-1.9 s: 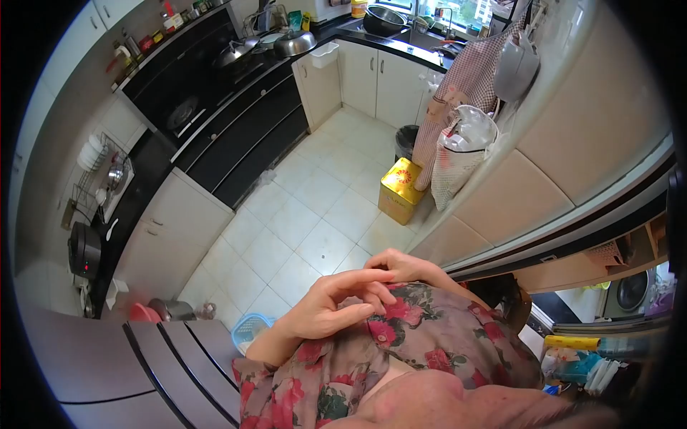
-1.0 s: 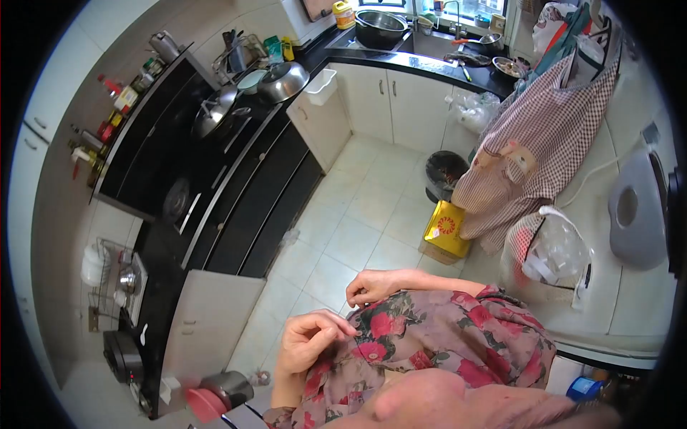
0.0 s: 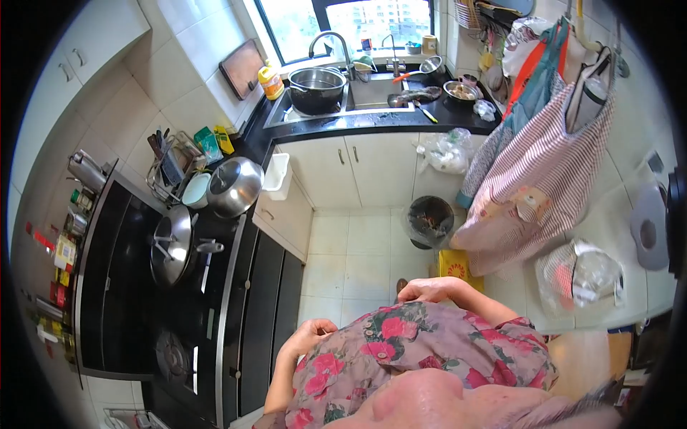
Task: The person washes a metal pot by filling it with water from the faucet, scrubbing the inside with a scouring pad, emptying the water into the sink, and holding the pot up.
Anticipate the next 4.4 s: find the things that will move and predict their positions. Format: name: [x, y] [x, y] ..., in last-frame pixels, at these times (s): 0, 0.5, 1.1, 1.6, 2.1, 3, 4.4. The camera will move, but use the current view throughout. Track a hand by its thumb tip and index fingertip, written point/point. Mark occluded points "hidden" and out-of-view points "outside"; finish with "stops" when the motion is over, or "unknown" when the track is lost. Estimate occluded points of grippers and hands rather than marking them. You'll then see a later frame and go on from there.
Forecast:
left hand: [335, 336]/[339, 335] [358, 259]/[361, 258] [333, 197]/[334, 197] [307, 186]/[309, 188] [308, 140]/[314, 145] [325, 104]/[326, 109] [308, 86]/[307, 91]
right hand: [409, 314]/[407, 311] [426, 225]/[424, 224] [404, 190]/[401, 190] [360, 150]/[361, 161] [350, 114]/[359, 119] [362, 100]/[365, 105] [343, 89]/[345, 94]

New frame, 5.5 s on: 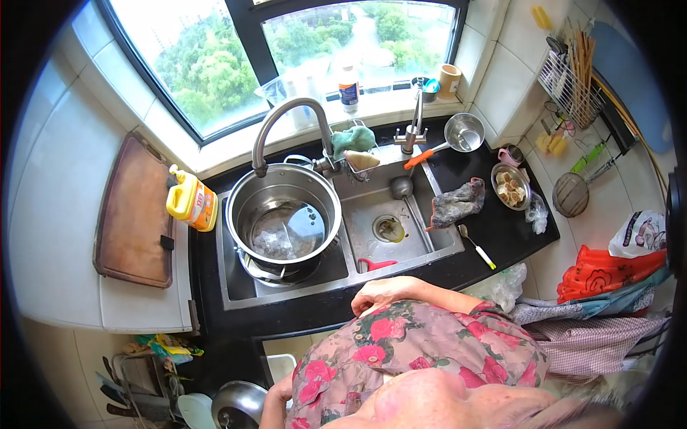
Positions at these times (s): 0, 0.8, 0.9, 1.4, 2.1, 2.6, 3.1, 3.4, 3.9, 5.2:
left hand: [322, 382]/[326, 371] [313, 371]/[316, 357] [315, 362]/[317, 350] [313, 357]/[313, 354] [322, 353]/[321, 341] [331, 348]/[330, 345] [326, 339]/[323, 338] [331, 344]/[328, 339] [348, 345]/[349, 337] [262, 256]/[259, 255]
right hand: [364, 322]/[364, 315] [360, 327]/[355, 322] [361, 328]/[354, 322] [357, 330]/[353, 324] [349, 335]/[348, 328] [351, 332]/[349, 326] [350, 329]/[350, 325] [362, 330]/[360, 324] [383, 329]/[385, 321] [314, 170]/[321, 167]

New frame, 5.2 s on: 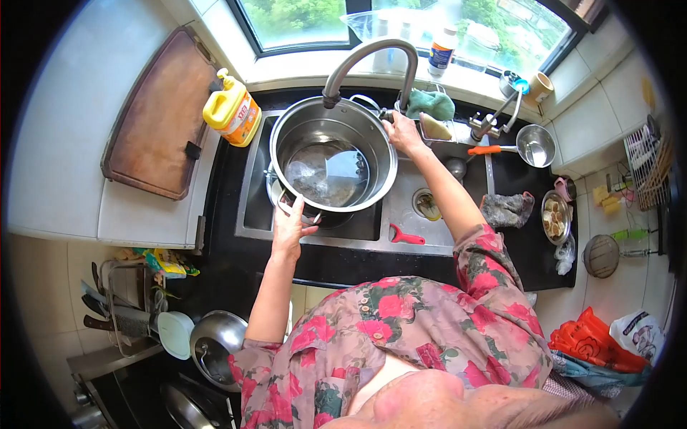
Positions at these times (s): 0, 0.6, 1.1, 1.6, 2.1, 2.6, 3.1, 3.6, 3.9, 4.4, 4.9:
large metal pot: [333, 157] [333, 153] [331, 149] [324, 153] [326, 157] [357, 179] [345, 196] [332, 212] [327, 222] [331, 251] [323, 272]
metal faucet handle: [386, 115] [383, 112] [381, 110] hidden hidden hidden [390, 115] [378, 110] [373, 98] [383, 115] [383, 115]
left hand: [302, 196]/[297, 192] [293, 191]/[296, 184] [297, 196]/[294, 176] [283, 195]/[285, 174] [273, 215]/[274, 192] [297, 236]/[297, 210] [280, 260]/[285, 228] [280, 283]/[280, 250] [284, 295]/[280, 263] [295, 329]/[282, 295] [287, 341]/[278, 309]
right hand: [383, 121]/[390, 120] [378, 110]/[380, 112] [366, 113]/[373, 113] [369, 118]/[373, 106] [376, 110]/[379, 106] [414, 135]/[417, 132] [411, 161]/[417, 153] [373, 109]/[372, 109] [372, 103]/[370, 101] [350, 233]/[348, 226] [331, 236]/[329, 230]

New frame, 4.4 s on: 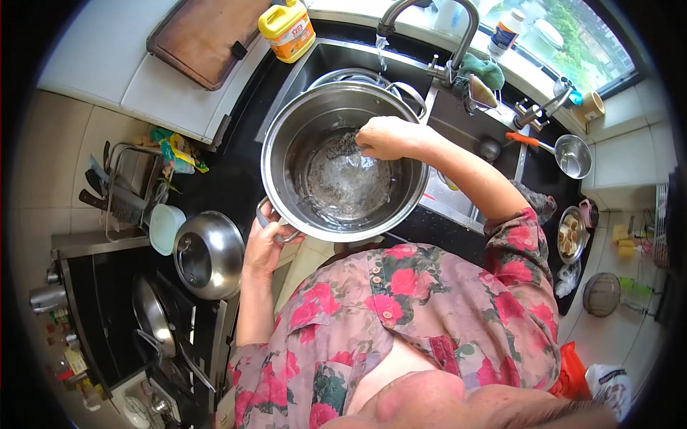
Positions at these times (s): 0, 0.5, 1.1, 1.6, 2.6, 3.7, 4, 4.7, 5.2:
large metal pot: [346, 162] [326, 184] [330, 180] [334, 177] [326, 182] [321, 179] stops
steel wool scouring pad: [348, 146] hidden hidden [273, 177] [316, 169] [278, 145] [328, 156] [332, 97] hidden
left hand: [283, 229]/[283, 194] [271, 243]/[274, 209] [260, 194]/[255, 173] [253, 187]/[255, 171] [259, 194]/[255, 177] [262, 198]/[253, 174] stops
right hand: [370, 154]/[370, 148] [350, 165]/[350, 160] [338, 175]/[336, 168] [281, 174]/[277, 169] [325, 176]/[326, 171] [284, 148]/[284, 141] [338, 158]/[341, 156] [344, 125]/[346, 119] [348, 229]/[349, 225]

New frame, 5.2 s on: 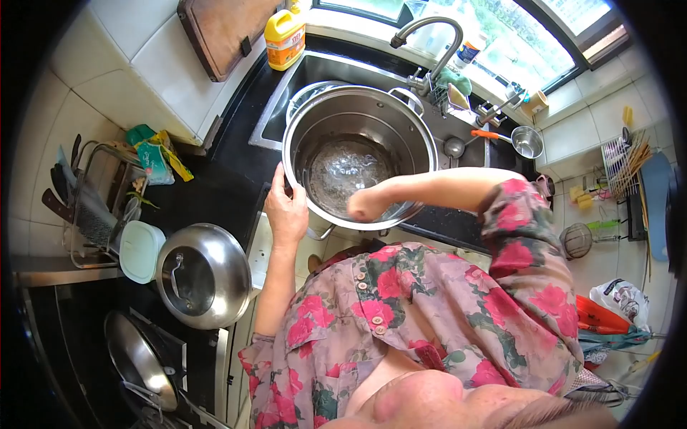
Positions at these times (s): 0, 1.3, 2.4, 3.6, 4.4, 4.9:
steel wool scouring pad: hidden [411, 178] [371, 198] [341, 101] [351, 135] [368, 154]
right hand: [364, 219]/[363, 217] [431, 198]/[421, 199] [387, 204]/[384, 203] [335, 97]/[338, 102] [360, 149]/[359, 149] [409, 151]/[407, 153]

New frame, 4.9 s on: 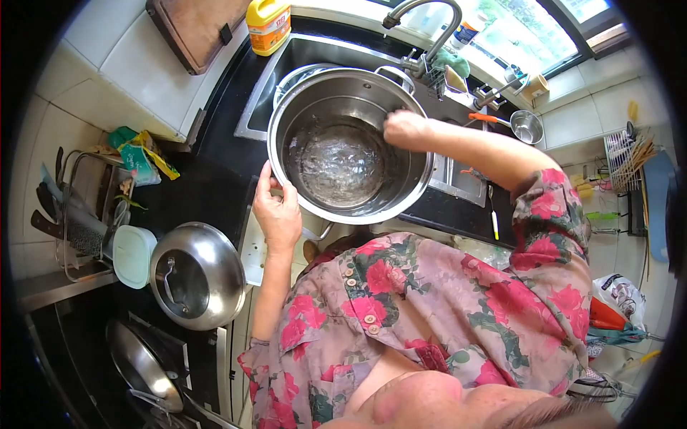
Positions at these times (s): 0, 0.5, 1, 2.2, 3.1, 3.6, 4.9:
large metal pot: [350, 146] [352, 145] [353, 146] [483, 176] [485, 175] [481, 165] [370, 130]
steel wool scouring pad: [356, 142] [380, 172] [391, 194] [514, 158] [506, 157] [501, 157] [411, 153]
left hand: [287, 181]/[271, 161] [284, 178]/[271, 161] [279, 179]/[268, 164] [422, 169]/[419, 171] [422, 188]/[434, 195] [435, 197]/[447, 213] [324, 167]/[323, 167]
right hand: [400, 138]/[399, 139] [390, 181]/[379, 175] [395, 223]/[391, 198] [505, 178]/[524, 159] [480, 153]/[491, 125] [504, 186]/[518, 153] [420, 168]/[411, 160]

